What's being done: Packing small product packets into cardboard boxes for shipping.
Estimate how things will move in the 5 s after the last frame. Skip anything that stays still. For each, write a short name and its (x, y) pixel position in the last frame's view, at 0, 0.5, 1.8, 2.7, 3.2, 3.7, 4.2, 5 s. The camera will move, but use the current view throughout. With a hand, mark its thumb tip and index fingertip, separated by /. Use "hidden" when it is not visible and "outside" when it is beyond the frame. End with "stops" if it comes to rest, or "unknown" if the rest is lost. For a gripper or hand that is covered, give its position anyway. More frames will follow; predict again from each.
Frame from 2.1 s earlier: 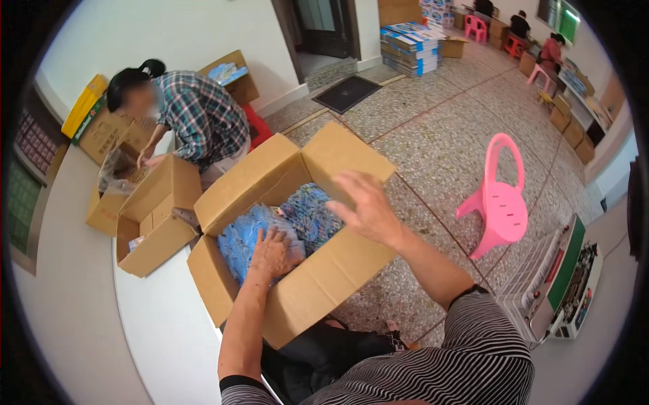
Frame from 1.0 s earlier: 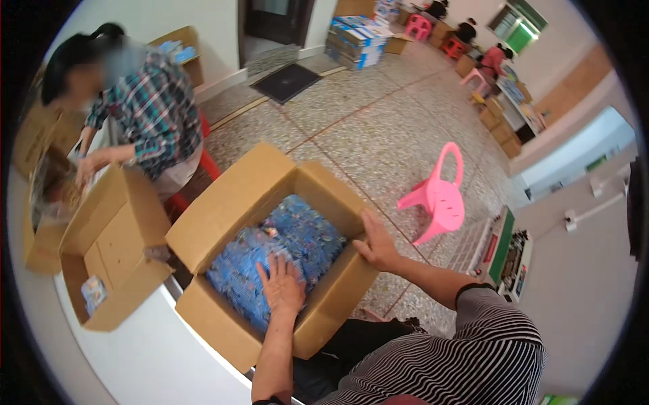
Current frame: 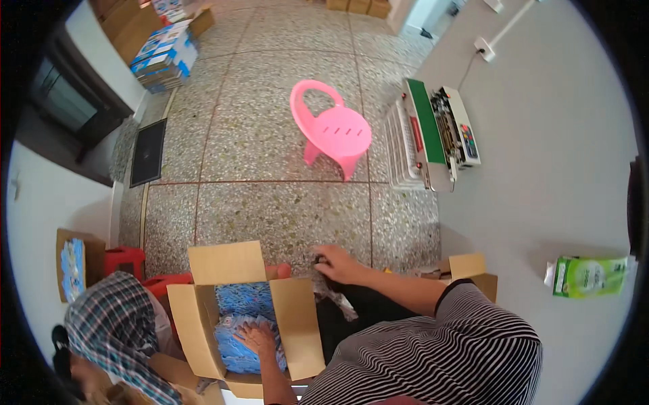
left hand: (264, 323)/(254, 325) (253, 316)/(248, 322) (270, 262)/(272, 287) (278, 370)/(282, 387) (269, 369)/(271, 377) (269, 365)/(274, 365) (268, 370)/(272, 369) (262, 374)/(260, 382)
right hand: (317, 268)/(316, 250) (354, 214)/(354, 210) (271, 116)/(270, 120) (247, 278)/(227, 265) (249, 278)/(242, 267) (250, 266)/(250, 261) (249, 274)/(248, 275) (258, 281)/(255, 279)

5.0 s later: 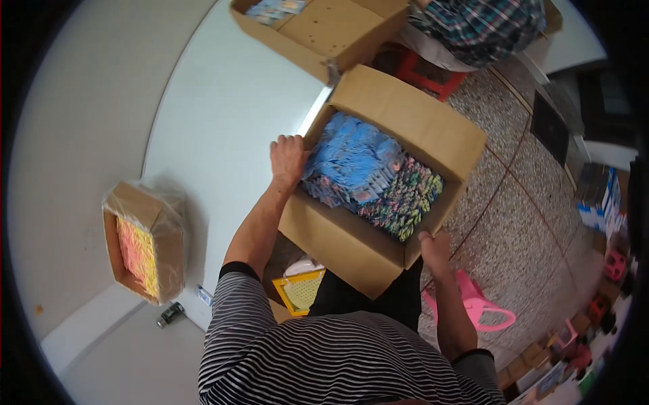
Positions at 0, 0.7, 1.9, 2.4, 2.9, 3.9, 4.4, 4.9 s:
cardboard box of blue packets: (375, 177) (371, 182) (342, 199) (348, 198) (371, 187) (366, 179) (369, 184) (358, 179)
red plastic stool: (434, 182) (434, 182) (418, 165) (418, 170) (448, 180) hidden hidden hidden
left hand: (308, 153)/(298, 144) (302, 148)/(294, 143) (281, 144)/(269, 143) (281, 150)/(272, 146) (294, 152)/(282, 148) (303, 147)/(293, 145) (298, 150)/(284, 141) (251, 261)/(241, 257)
right hand: (422, 235)/(423, 227) (394, 245)/(425, 224) (423, 187)/(419, 182) (426, 195)/(423, 189) (430, 216)/(443, 202) (450, 262)/(448, 251) (462, 259)/(456, 251) (510, 242)/(513, 226)

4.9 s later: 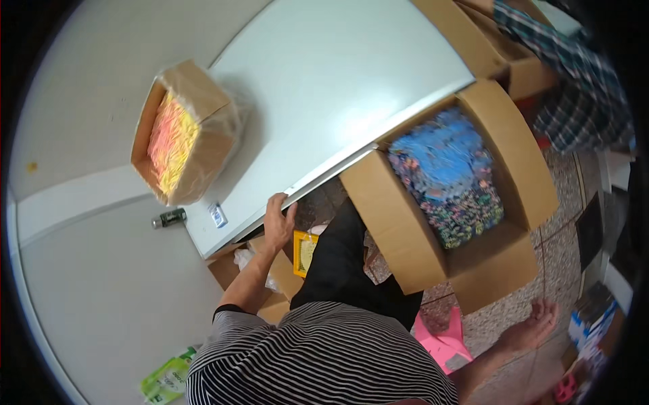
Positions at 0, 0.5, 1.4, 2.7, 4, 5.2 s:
left hand: (296, 203)/(287, 194) (297, 183)/(296, 178) (441, 201)/(457, 193) (281, 186)/(279, 179) (215, 212)/(213, 216) (218, 197)/(222, 200)
right hand: (544, 313)/(550, 301) (329, 168)/(334, 154) (481, 178)/(489, 174) (298, 142)/(300, 131) (257, 173)/(258, 171) (270, 175)/(272, 173)

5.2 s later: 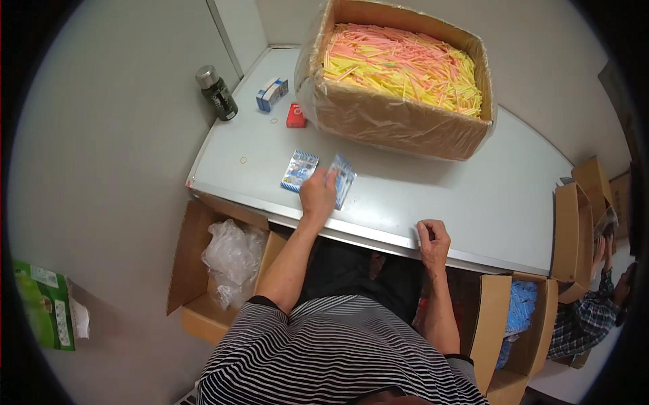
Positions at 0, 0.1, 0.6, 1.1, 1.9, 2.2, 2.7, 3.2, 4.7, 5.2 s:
blue and clear packet: (342, 180) (351, 184) (346, 169) (341, 172) (351, 165) (417, 170) (423, 174) (410, 192) (424, 214) (426, 209)
blue and clear packet: hidden hidden hidden hidden hidden (415, 161) (413, 165) (413, 189) (414, 184) (414, 184)
bunch of pink and yellow sticks: hidden hidden hidden hidden (468, 53) (405, 219) (441, 198) (447, 192) (450, 187) (442, 191)
left hand: (333, 171)/(326, 176) (339, 178)/(333, 184) (335, 175)/(336, 176) (334, 178)/(336, 180) (343, 169)/(347, 170) (392, 166)/(400, 166) (391, 168)/(396, 169) (397, 192)/(392, 191) (418, 212)/(416, 219) (419, 214)/(420, 208)
right hand: (421, 225)/(422, 225) (423, 227)/(424, 226) (394, 60)/(393, 60) (359, 64)/(364, 62) (460, 59)/(452, 74) (390, 216)/(382, 232) (419, 201)/(412, 202) (439, 195)/(437, 191) (450, 187)/(441, 186) (448, 184)/(431, 189)

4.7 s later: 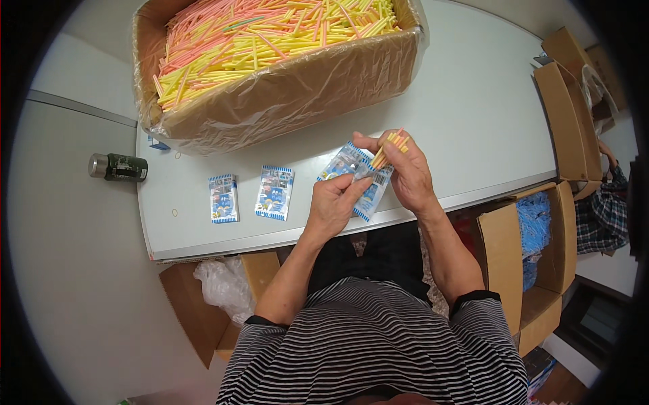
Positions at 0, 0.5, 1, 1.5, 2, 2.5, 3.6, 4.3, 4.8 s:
blue and clear packet: (371, 190) (369, 188) (362, 180) (365, 188) (363, 188) (386, 179) (460, 140) stops
blue and clear packet: (342, 164) (342, 164) (342, 164) (342, 164) (342, 164) (342, 164) (340, 164) (315, 171) (317, 184)
bunch of pink and yellow sticks: (389, 149) (381, 159) (369, 172) (366, 183) (364, 193) (384, 184) hidden (461, 144) (461, 144)
left hand: (368, 183)/(370, 188) (370, 184)/(369, 172) (363, 179)/(364, 169) (364, 179)/(365, 170) (356, 181)/(339, 163) (372, 191)/(359, 171) (344, 161)/(339, 162) (332, 168)/(335, 165) (333, 176)/(336, 174)
right hand: (394, 139)/(381, 141) (391, 133)/(369, 151) (382, 154)/(366, 140) (380, 177)/(372, 169) (374, 179)/(379, 154) (391, 179)/(388, 165) (253, 15)/(256, 8) (226, 44)/(230, 33) (178, 51)/(182, 39)

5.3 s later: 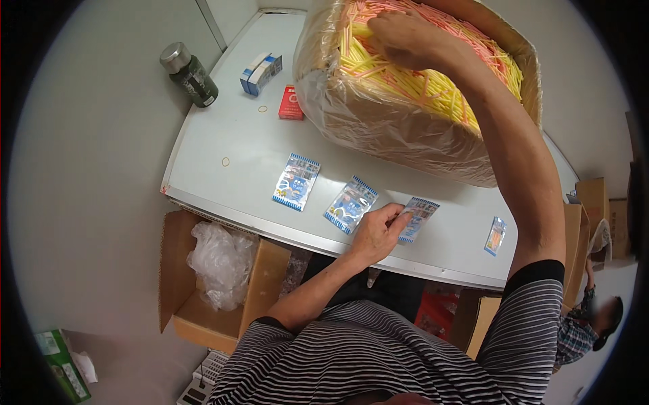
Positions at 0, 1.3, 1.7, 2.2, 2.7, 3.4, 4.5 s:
blue and clear packet: (416, 219) (447, 221) (432, 197) (414, 211) (406, 218) (410, 216) (431, 253)
bunch of yellow sticks: hidden (419, 253) (453, 211) (466, 236) (426, 235) (459, 222) (454, 234)
left hand: (407, 217)/(405, 215) (440, 210)/(443, 214) (423, 182)/(427, 186) (399, 203)/(404, 201) (393, 209)/(400, 206) (404, 205)/(405, 203) (425, 244)/(425, 242)
right hand: (380, 42)/(387, 37) (421, 233)/(410, 242) (446, 209)/(438, 212) (461, 232)/(458, 241) (431, 243)/(436, 239) (456, 215)/(450, 214) (473, 222)/(459, 222)

